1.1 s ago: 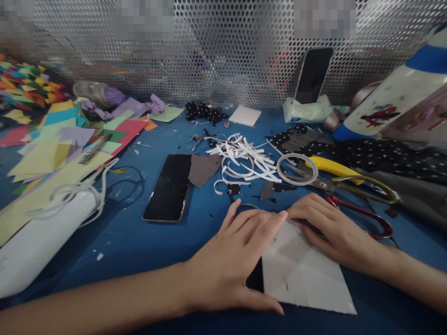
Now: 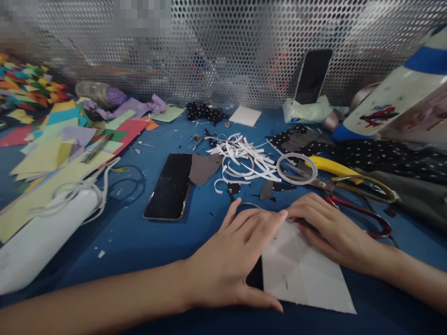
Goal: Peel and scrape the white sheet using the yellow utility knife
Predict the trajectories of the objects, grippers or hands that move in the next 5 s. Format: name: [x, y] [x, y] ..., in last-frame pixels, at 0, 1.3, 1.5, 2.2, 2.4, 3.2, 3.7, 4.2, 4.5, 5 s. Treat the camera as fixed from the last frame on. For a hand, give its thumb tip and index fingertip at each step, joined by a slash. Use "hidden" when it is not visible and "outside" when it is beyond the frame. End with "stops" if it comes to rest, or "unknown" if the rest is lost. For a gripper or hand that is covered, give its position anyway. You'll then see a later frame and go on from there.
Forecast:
left hand: [294, 321]/[290, 213] [291, 318]/[288, 214] [291, 315]/[288, 213] [288, 311]/[288, 213] [291, 315]/[289, 213] stops

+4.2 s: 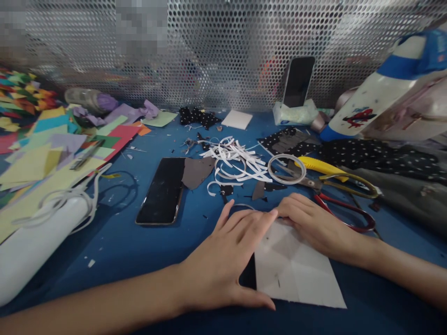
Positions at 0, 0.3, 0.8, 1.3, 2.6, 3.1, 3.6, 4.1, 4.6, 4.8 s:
white square sheet: [294, 262] [294, 262] [294, 262] [294, 262] [295, 264] [299, 263] [301, 261] [302, 261] [301, 259] [301, 257]
white tape backing strip: hidden hidden hidden hidden hidden hidden [295, 237] [300, 242] [303, 245] [304, 245]
right hand: [284, 218]/[270, 221] [288, 217]/[271, 219] [288, 217]/[275, 222] [285, 224]/[279, 229] [287, 230]/[279, 231] [290, 219]/[281, 218] [292, 217]/[285, 217] [294, 214]/[287, 218] [296, 212]/[291, 217] [298, 210]/[293, 217]

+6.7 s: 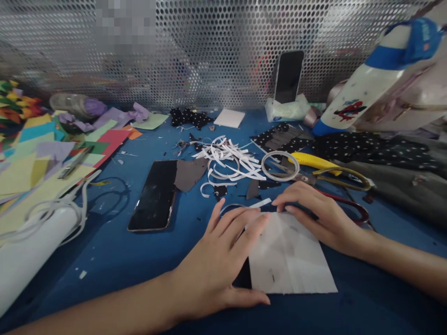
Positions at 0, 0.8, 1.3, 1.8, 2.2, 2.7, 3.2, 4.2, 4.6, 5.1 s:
right hand: [290, 207]/[275, 206] [284, 217]/[267, 214] [283, 216]/[267, 212] [282, 215]/[267, 215] [284, 213]/[269, 212] [281, 217]/[266, 213] [281, 216]/[262, 215] [283, 217]/[266, 224] [285, 217]/[266, 225] [281, 219]/[264, 219]

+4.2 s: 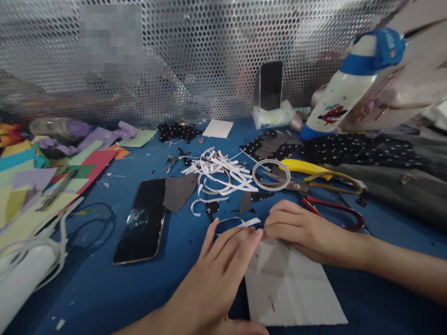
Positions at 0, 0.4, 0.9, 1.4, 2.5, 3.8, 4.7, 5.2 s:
left hand: outside/[262, 232] outside/[264, 234] [267, 333]/[266, 236] [269, 328]/[267, 236] [260, 298]/[273, 231] [252, 276]/[257, 222] [258, 300]/[260, 222] [258, 300]/[260, 223]
right hand: [278, 232]/[260, 242] [279, 233]/[261, 243] [276, 235]/[258, 236] [289, 234]/[262, 233] [282, 223]/[261, 220] [278, 215]/[259, 213] [278, 217]/[260, 215] [279, 219]/[263, 218]

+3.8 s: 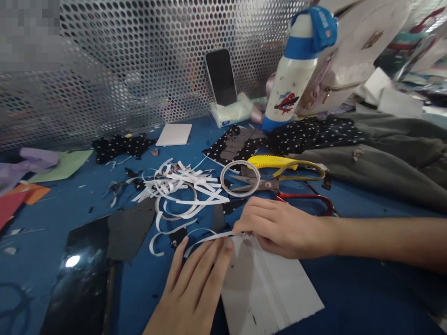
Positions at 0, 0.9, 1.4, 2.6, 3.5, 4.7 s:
white tape backing strip: hidden hidden [253, 256] [272, 279] [246, 251] [241, 246]
left hand: [241, 314]/[233, 248] outside/[235, 249] outside/[236, 250] outside/[237, 250] outside/[239, 251] outside/[240, 251]
right hand: [256, 229]/[234, 235] [255, 234]/[236, 238] [256, 236]/[238, 241] [281, 247]/[268, 268] [261, 221]/[258, 222] [273, 232]/[251, 245]

